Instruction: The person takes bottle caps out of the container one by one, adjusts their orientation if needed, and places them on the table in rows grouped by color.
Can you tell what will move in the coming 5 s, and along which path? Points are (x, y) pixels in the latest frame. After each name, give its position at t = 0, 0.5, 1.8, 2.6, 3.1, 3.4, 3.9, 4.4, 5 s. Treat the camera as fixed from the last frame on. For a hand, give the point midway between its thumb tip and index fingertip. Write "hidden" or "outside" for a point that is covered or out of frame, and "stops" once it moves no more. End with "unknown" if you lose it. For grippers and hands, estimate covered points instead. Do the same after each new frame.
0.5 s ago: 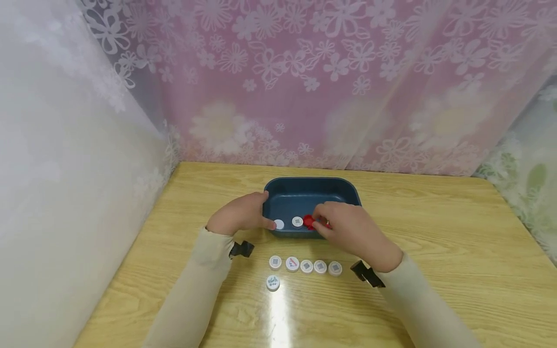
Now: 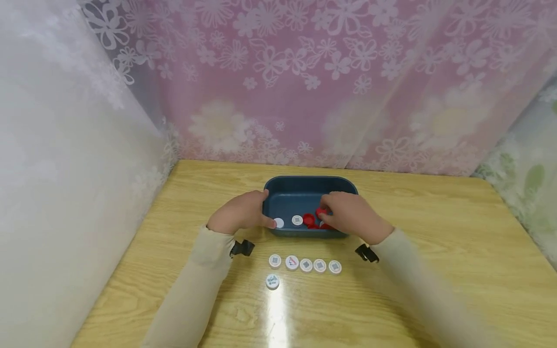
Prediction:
white bottle cap with green patch: hidden hidden (304, 197) (301, 232) (298, 275) (292, 287) hidden hidden (285, 282)
right hand: (327, 217) (332, 221) (305, 202) (297, 237) (304, 277) (301, 280) (296, 280) stops

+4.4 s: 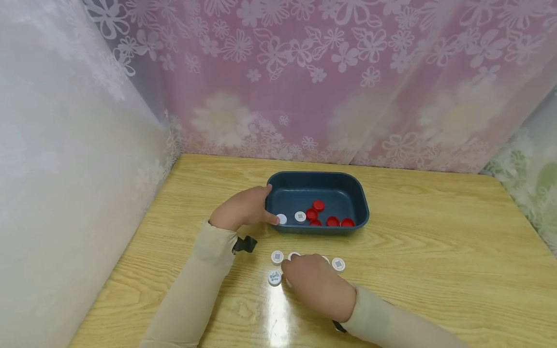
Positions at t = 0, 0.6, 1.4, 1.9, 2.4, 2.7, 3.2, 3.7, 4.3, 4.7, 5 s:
white bottle cap with QR code: (300, 216) (300, 216) (300, 216) (300, 216) (300, 216) (301, 217) (297, 206) (298, 194) (313, 227) (313, 261) (309, 281)
right hand: (298, 277) (300, 275) (309, 213) (320, 200) (305, 208) (302, 216) (302, 207) (303, 197) (318, 232) (319, 264) (319, 278)

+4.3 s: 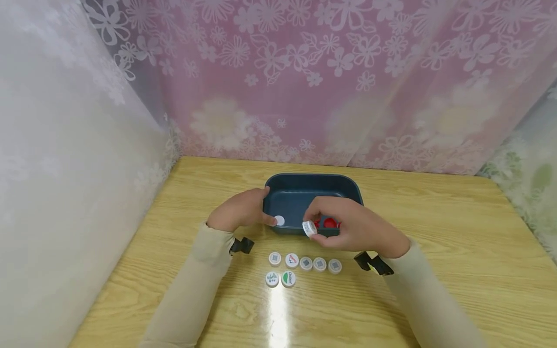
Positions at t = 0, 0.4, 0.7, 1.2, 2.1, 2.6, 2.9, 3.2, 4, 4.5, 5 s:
white bottle cap with QR code: (309, 228) (309, 262) (305, 281) (300, 286) (306, 279) stops
plain white bottle cap: (279, 220) (279, 220) (279, 220) (279, 220) (279, 220) (279, 220) (279, 220) (282, 221) (299, 212) (322, 290) (320, 288)
right hand: (313, 233) (315, 265) (315, 278) (314, 283) (320, 241) (301, 209) (292, 217) (286, 220) (305, 216) (330, 286) (331, 284)

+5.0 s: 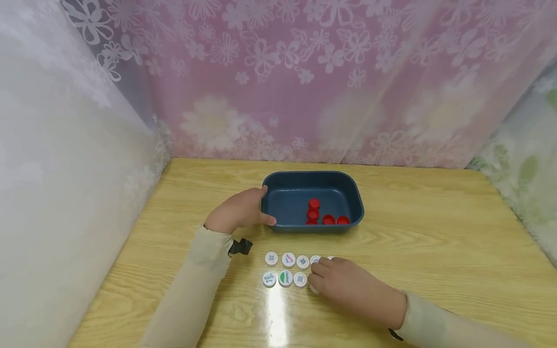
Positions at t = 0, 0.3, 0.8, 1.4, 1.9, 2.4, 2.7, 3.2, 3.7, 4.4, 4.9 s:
red bottle cap: (328, 219) (328, 219) (328, 219) (328, 219) (328, 219) (328, 219) (328, 219) (328, 219) (328, 219) (328, 219) (316, 217)
red bottle cap: (312, 222) (312, 222) (312, 222) (312, 222) (312, 222) (312, 222) (312, 222) (312, 222) (299, 221) stops
right hand: (324, 285) (326, 287) (318, 246) (329, 216) (333, 213) (333, 217) (334, 219) (329, 224) (316, 219) (342, 206) (327, 218)

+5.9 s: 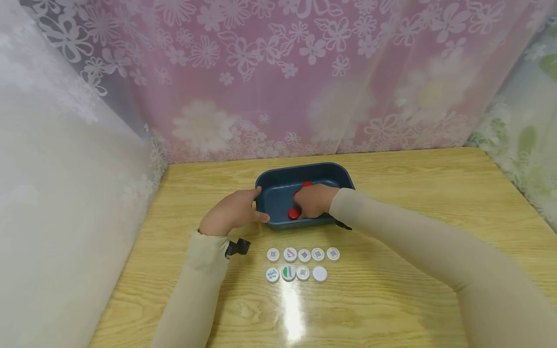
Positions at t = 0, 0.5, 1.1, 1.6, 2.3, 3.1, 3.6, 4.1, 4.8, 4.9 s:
white bottle cap with green lettering: hidden hidden hidden hidden (315, 189) (340, 276) (334, 272) stops
right hand: (305, 219) (292, 211) (310, 193) (334, 208) (314, 196) (347, 282) (343, 280) (327, 208) (327, 177) (325, 177)

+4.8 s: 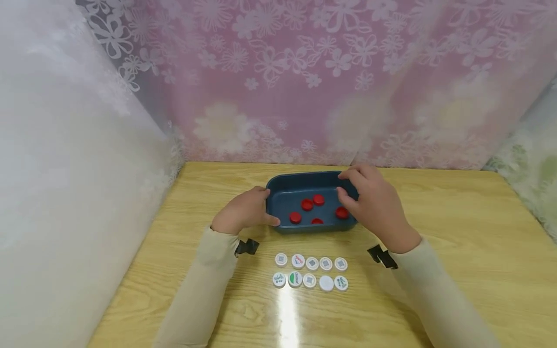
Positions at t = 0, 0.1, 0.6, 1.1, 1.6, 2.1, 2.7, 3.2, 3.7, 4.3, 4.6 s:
red bottle cap: (342, 213) (342, 213) (342, 213) hidden hidden hidden hidden (330, 194) (324, 194) (276, 274) (276, 298)
right hand: (344, 187) (342, 186) (342, 190) (338, 205) (345, 212) (344, 212) (345, 211) (332, 198) (322, 200) (279, 282) (283, 298)

